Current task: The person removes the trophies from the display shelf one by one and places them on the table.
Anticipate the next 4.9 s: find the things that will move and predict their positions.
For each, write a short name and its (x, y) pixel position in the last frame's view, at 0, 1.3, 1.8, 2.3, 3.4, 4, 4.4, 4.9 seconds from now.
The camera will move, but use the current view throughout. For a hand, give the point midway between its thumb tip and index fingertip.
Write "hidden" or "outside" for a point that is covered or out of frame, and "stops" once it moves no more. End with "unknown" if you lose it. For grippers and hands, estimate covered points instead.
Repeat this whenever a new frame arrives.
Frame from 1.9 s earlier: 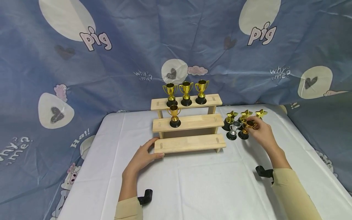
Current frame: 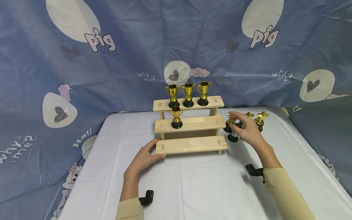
right hand: (226, 119) (204, 117) (196, 118) (190, 117) (178, 112) (175, 112) (174, 113) (172, 113)

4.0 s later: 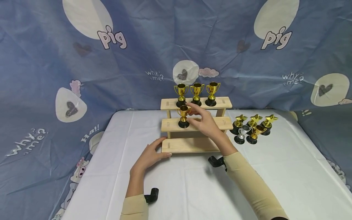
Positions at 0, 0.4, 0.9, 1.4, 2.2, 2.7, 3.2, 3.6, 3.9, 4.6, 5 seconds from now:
small bronze cup trophy: (184, 117) (184, 117) (183, 117) (184, 117) (184, 118) (187, 120) (190, 120) (195, 120) (199, 120) (209, 120) (216, 120)
right hand: (183, 112) (181, 112) (180, 112) (179, 111) (180, 113) (183, 115) (187, 114) (192, 114) (195, 115) (207, 114) (213, 114)

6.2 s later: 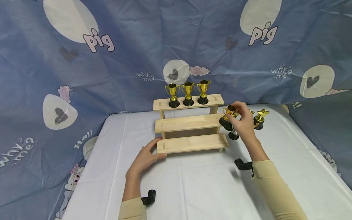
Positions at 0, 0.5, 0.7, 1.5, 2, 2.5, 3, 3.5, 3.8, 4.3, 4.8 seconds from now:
small bronze cup trophy: (228, 116) (234, 114) (237, 113) (258, 110) (264, 110) (271, 111) (271, 116) (269, 119) (266, 122) (264, 125) (264, 125)
right hand: (226, 110) (234, 108) (238, 108) (257, 106) (264, 105) (268, 107) (267, 112) (264, 116) (261, 119) (259, 123) (259, 124)

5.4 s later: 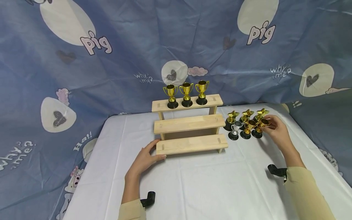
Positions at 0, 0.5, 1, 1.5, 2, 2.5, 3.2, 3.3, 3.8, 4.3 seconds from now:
right hand: (259, 123) (263, 120) (265, 112) (249, 107) (233, 104) (222, 99) (206, 89) (204, 87) (199, 88) (199, 87)

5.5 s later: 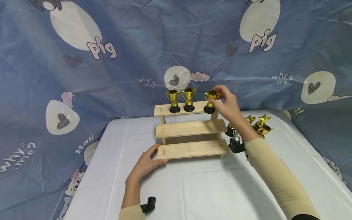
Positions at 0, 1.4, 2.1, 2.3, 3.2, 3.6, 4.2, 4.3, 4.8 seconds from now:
small gold cup trophy: (211, 102) (219, 110) (223, 119) (224, 121) (236, 128) (238, 132) (240, 138) (240, 139) (240, 142)
right hand: (207, 95) (216, 104) (220, 113) (222, 115) (233, 122) (236, 126) (237, 132) (237, 133) (237, 136)

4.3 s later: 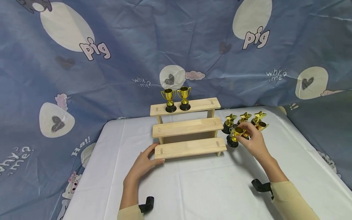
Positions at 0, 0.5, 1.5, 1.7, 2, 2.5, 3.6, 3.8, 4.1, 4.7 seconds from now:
small gold cup trophy: (235, 136) (235, 139) (238, 144) (238, 143) (237, 144) (237, 144) (237, 144) (237, 144) (237, 144) hidden
right hand: (233, 131) (233, 134) (236, 138) (236, 138) (236, 137) (230, 129) (212, 112) (209, 109) (204, 106) (197, 99)

